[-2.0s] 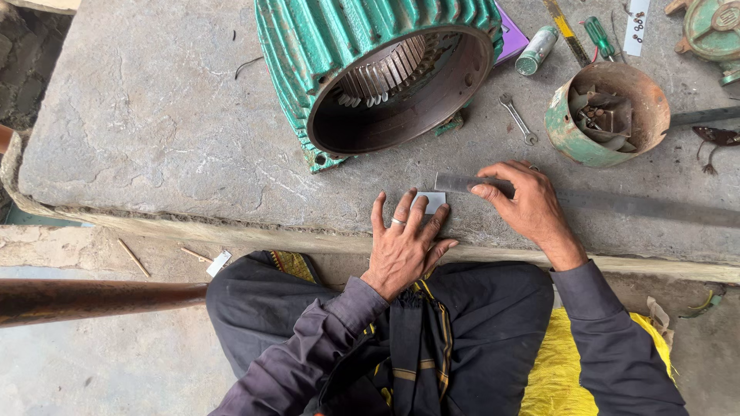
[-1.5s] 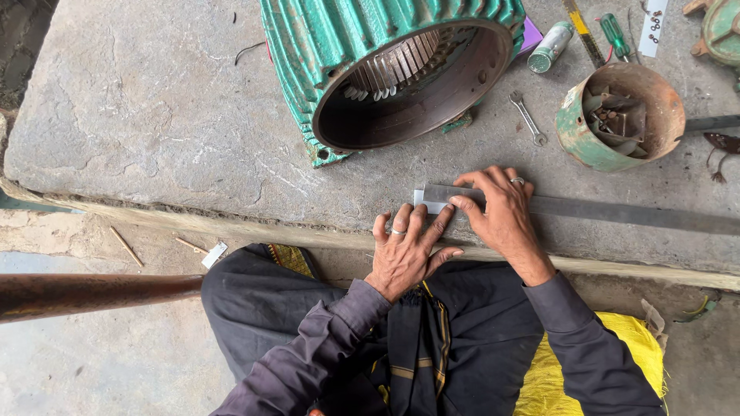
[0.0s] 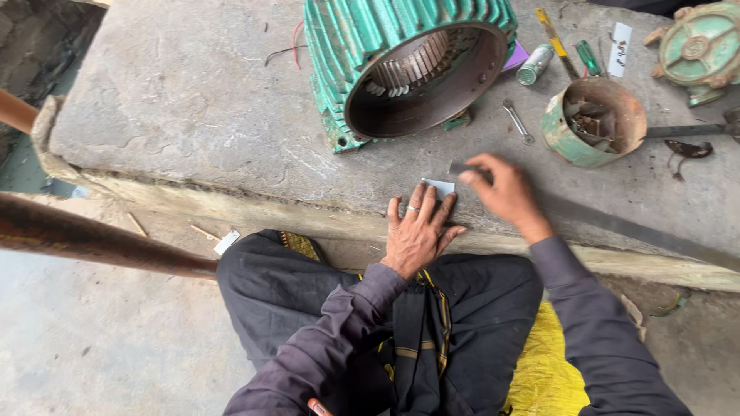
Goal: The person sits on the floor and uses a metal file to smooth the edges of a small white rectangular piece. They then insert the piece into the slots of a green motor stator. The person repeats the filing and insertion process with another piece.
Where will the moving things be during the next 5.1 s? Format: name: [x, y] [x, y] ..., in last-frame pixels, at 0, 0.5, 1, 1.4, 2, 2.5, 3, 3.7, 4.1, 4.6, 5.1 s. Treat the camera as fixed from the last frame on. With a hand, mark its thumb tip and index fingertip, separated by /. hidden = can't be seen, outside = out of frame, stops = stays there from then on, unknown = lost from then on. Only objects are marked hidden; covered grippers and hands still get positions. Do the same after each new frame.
long steel ruler: [607, 222] [598, 207] [587, 195] [596, 195] [597, 200] [596, 211] [602, 219] [609, 216] [589, 198] [595, 204] [586, 200]
left hand: [463, 230]/[449, 192] [462, 232]/[447, 191] [464, 238]/[447, 191] [463, 238]/[448, 193] [445, 226]/[435, 186] [440, 228]/[435, 189] [439, 230]/[432, 190] [444, 242]/[448, 199] [447, 239]/[445, 196] [440, 231]/[439, 213] [417, 264]/[411, 266]
right hand: [464, 176]/[468, 164] [453, 186]/[450, 169] [448, 184]/[447, 175] [450, 174]/[449, 165] [450, 183]/[447, 177] [456, 188]/[451, 182] [450, 184]/[448, 176] [456, 188]/[459, 184] [450, 187]/[458, 179] [471, 160]/[472, 154] [421, 206]/[424, 182]

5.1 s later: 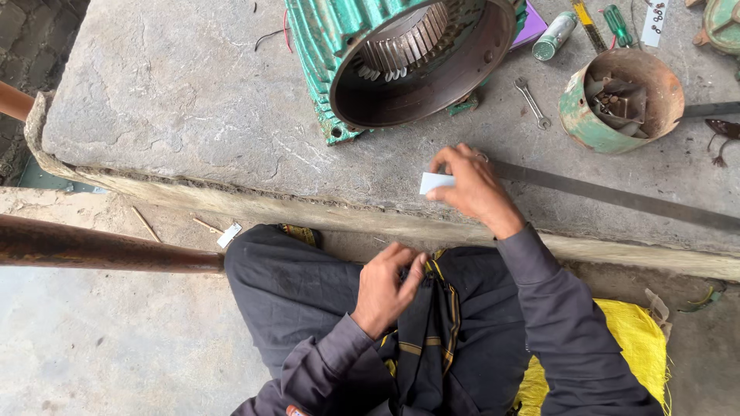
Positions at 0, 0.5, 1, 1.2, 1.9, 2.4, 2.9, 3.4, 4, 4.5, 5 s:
long steel ruler: [615, 198] [615, 198] [615, 198] [615, 198] [618, 194] [630, 175] [619, 184] [645, 172] [651, 173] [648, 179] [620, 182]
small white rectangular piece: [437, 184] [429, 255] [426, 261] [431, 270] [431, 247] [444, 189] [459, 166] [450, 165] [450, 161] [452, 164] [447, 170]
left hand: [425, 257]/[419, 259] [428, 248]/[429, 239] [432, 271]/[427, 256] [434, 279]/[434, 265] [436, 245]/[424, 235] [448, 188]/[439, 178] [459, 164]/[449, 132] [449, 173]/[448, 162] [467, 215]/[459, 177] [469, 213]/[467, 174] [458, 198]/[449, 165]
right hand: [432, 195]/[435, 170] [436, 260]/[441, 246] [438, 268]/[443, 259] [444, 277]/[447, 272] [464, 165]/[477, 147] [493, 155]/[491, 140] [473, 165]/[477, 159] [455, 171]/[463, 160] [460, 156]/[461, 149] [469, 150]/[470, 147] [478, 158]/[478, 148]

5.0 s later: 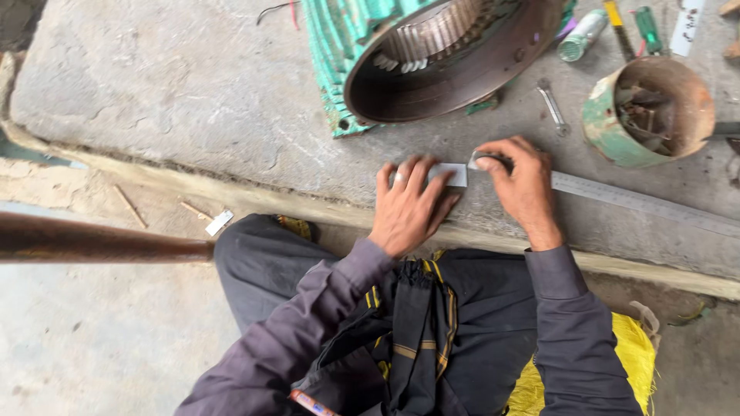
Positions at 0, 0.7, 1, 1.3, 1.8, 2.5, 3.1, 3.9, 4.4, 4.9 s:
long steel ruler: [630, 201] [621, 205] [618, 202] [607, 201] [610, 204] [611, 203] [647, 228] [624, 210] [615, 203] [615, 209]
small white rectangular piece: [447, 174] [417, 177] [420, 172] [418, 164] [419, 166] [415, 168] [428, 169] [431, 174] [423, 174] [422, 172]
left hand: [457, 204]/[449, 169] [417, 191]/[414, 171] [427, 192]/[423, 171] [443, 215]/[435, 171] [440, 212]/[427, 170] [425, 193]/[414, 160] [437, 182]/[430, 143] [429, 182]/[435, 125] [444, 205]/[437, 171] [448, 215]/[435, 174]
right hand: [480, 162]/[481, 152] [473, 161]/[474, 152] [461, 162]/[461, 152] [448, 153]/[448, 143] [444, 159]/[456, 142] [446, 166]/[457, 150] [441, 163]/[455, 144] [435, 172]/[457, 154] [440, 171]/[457, 162] [455, 162]/[449, 150]

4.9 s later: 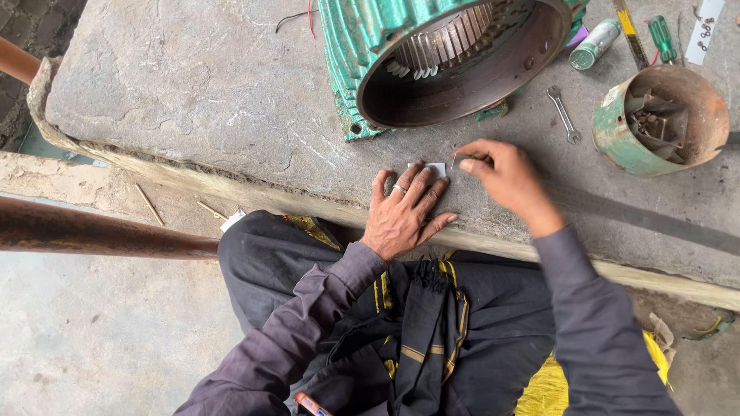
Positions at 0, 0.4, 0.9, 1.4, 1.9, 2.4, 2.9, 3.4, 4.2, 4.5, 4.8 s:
long steel ruler: [619, 211] [606, 206] [611, 220] [624, 233] [611, 209] [626, 222] [606, 192] [597, 182] [610, 206] [604, 211] [593, 196]
left hand: [454, 216]/[441, 176] [451, 220]/[444, 181] [453, 228]/[441, 185] stops
right hand: [462, 165]/[457, 153] [446, 174]/[451, 163] [448, 160]/[451, 149] [450, 173]/[455, 164] [445, 188]/[444, 177] [464, 175]/[463, 169] [447, 177]/[451, 166] [449, 178]/[451, 171] [453, 186]/[452, 177] stops

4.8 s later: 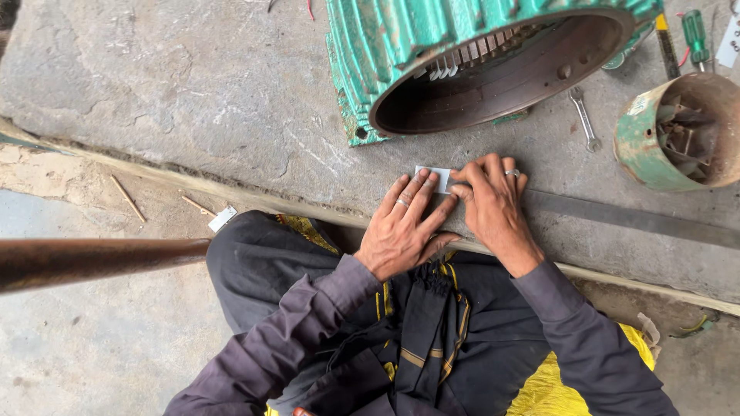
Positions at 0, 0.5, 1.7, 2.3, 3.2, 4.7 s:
small white rectangular piece: [432, 180] [434, 179] [459, 266] [463, 281] [466, 293] [465, 156]
left hand: [456, 239]/[452, 192] [453, 239]/[452, 192] [449, 264]/[457, 252] [465, 312]/[464, 260] [454, 301]/[462, 266] [456, 155]/[460, 143]
right hand: [455, 186]/[456, 175] [456, 156]/[460, 146] [484, 274]/[448, 247] [470, 302]/[474, 271] [454, 313]/[484, 275] [473, 161]/[475, 148]

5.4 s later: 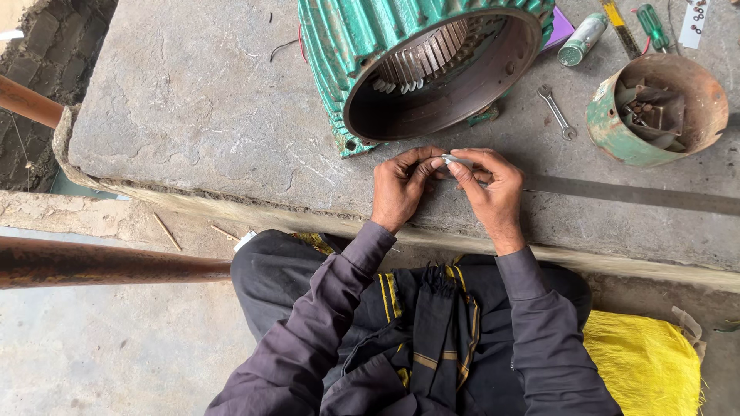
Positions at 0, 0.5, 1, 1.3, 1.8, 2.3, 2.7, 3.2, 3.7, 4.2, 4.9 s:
small white rectangular piece: [456, 161] [450, 164] [446, 168] [434, 137] [402, 88] [402, 91] [407, 104] [407, 107] [403, 113] [405, 105] [399, 105]
left hand: [438, 160]/[442, 152] [440, 161]/[443, 156] [438, 168]/[441, 161] [400, 174]/[399, 156] [290, 113]/[294, 108] [298, 117]/[304, 113] [302, 116]/[308, 114] stops
right hand: [453, 164]/[455, 153] [454, 164]/[455, 157] [451, 168]/[452, 161] [442, 143]/[442, 135] [404, 92]/[404, 87] [403, 94]/[405, 90] [400, 94]/[403, 98] [398, 94]/[402, 98] [392, 103]/[403, 93] [399, 107]/[416, 93] [394, 112]/[406, 109]

